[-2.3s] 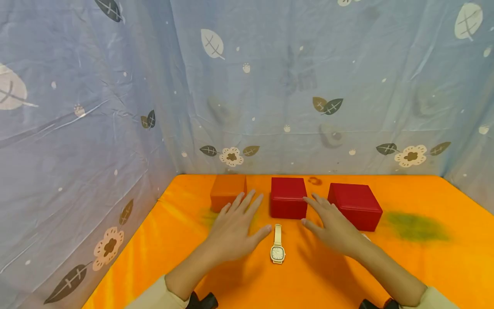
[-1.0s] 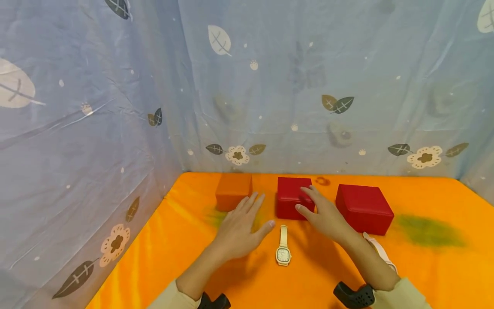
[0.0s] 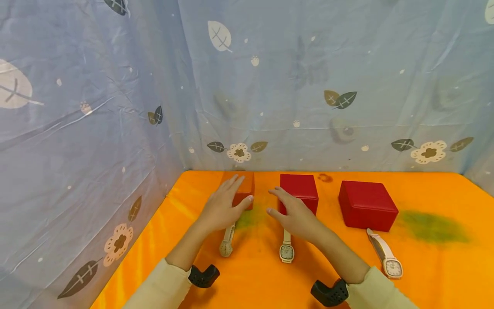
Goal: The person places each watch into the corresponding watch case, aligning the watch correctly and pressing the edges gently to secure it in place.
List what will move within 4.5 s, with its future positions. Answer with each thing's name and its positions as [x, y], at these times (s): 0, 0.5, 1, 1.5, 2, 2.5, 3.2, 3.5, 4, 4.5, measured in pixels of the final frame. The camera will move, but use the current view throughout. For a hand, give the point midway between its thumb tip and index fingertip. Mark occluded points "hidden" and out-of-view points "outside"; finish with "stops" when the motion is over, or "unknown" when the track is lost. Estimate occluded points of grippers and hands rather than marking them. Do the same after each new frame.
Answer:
left hand: [250, 188] [240, 180] [241, 182] [239, 184] [238, 185] [239, 188] [239, 185] [238, 181] [237, 178] [238, 175]
right hand: [269, 202] [255, 198] [252, 192] [250, 193] [250, 195] [247, 198] [246, 202] [244, 204] stops

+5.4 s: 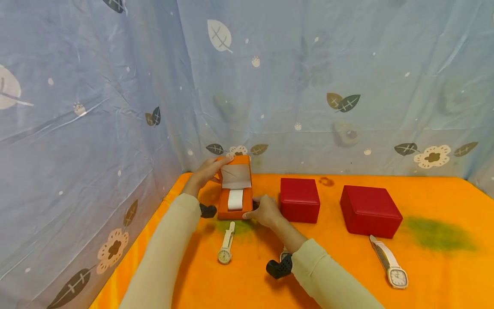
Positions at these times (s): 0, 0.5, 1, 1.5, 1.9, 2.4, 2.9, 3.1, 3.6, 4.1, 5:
white watch cushion: [235, 199] [235, 199] [235, 199] [235, 199] [236, 198] [236, 196] [233, 192] [234, 196] [237, 208] [243, 214] [253, 233]
left hand: [232, 160] [224, 157] [227, 183] [235, 203] [235, 203] [237, 201] [231, 197] [231, 201] [231, 211] [235, 214] [249, 220]
right hand: [248, 207] [247, 207] [247, 204] [247, 204] [246, 213] [244, 212] [244, 206] [244, 201] [246, 203] [248, 209] [258, 222]

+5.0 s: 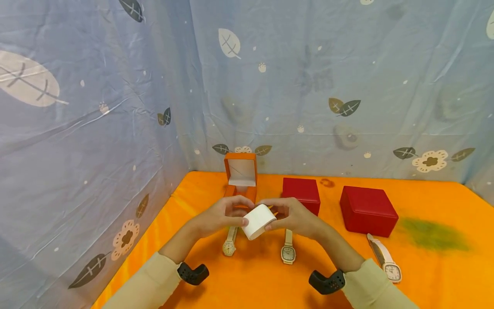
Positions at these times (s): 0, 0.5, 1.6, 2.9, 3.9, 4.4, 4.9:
white watch cushion: [258, 221] [248, 204] [224, 204] [250, 193] [265, 209] stops
round-faced cream watch: [228, 247] [228, 247] [229, 247] [272, 215] [289, 205] [286, 208] [281, 210]
left hand: [253, 215] [246, 198] [220, 199] [247, 188] [263, 203] stops
right hand: [262, 217] [262, 197] [230, 240] [273, 208] [291, 196] [285, 198] [278, 201]

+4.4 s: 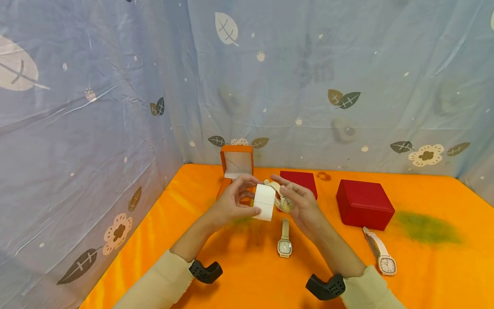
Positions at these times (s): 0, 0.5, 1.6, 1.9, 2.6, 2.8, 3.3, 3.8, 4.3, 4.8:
white watch cushion: [264, 203] [263, 200] [252, 188] [253, 189] [253, 186] [254, 186] [251, 184] [255, 187] [261, 191] [262, 192]
round-faced cream watch: [284, 203] [279, 205] [265, 189] [266, 189] [266, 184] [266, 181] [264, 183] [265, 189] [269, 196] [269, 198]
left hand: [262, 197] [260, 196] [248, 181] [251, 183] [250, 180] [252, 178] [250, 179] [253, 180] [256, 184] [258, 184]
right hand: [283, 193] [277, 195] [271, 196] [270, 198] [269, 199] [271, 199] [270, 198] [272, 191] stops

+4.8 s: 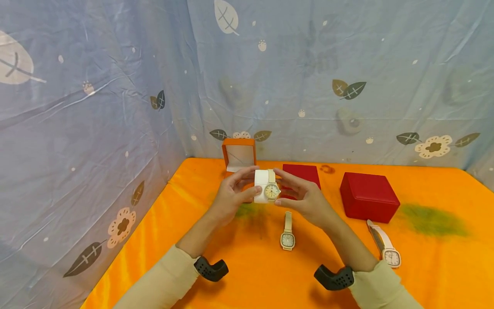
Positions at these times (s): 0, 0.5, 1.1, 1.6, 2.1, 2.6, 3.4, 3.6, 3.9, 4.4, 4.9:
white watch cushion: [265, 186] [265, 187] [265, 188] [268, 184] [270, 188] [270, 189] [271, 191] [271, 190] [270, 191] [251, 169] [239, 169]
round-faced cream watch: [272, 192] [270, 192] [271, 191] [274, 187] [276, 191] [274, 192] [272, 194] [271, 193] [270, 193] [251, 170] [239, 169]
left hand: [260, 178] [261, 178] [261, 179] [263, 181] [265, 185] [265, 187] [266, 188] [266, 188] [265, 188] [247, 167] [236, 166]
right hand: [276, 186] [276, 186] [276, 190] [279, 187] [279, 189] [277, 189] [274, 192] [274, 191] [274, 192] [258, 169] [247, 168]

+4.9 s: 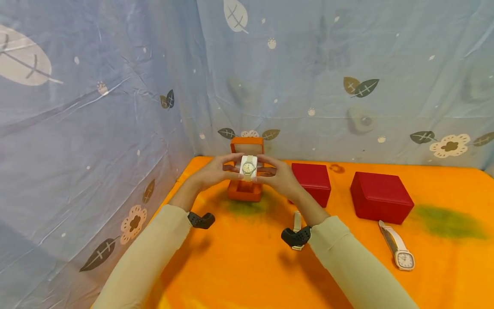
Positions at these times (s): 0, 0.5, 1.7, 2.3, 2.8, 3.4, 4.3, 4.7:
white watch cushion: [249, 168] [244, 173] [246, 178] [245, 182] stops
round-faced cream watch: [248, 168] [244, 173] [245, 178] stops
left hand: [245, 166] [243, 171] [244, 175] [244, 182] [245, 185] [256, 171] [293, 176] [300, 179]
right hand: [256, 167] [251, 172] [250, 179] [250, 182] [252, 182] [257, 173] [313, 180] [324, 183]

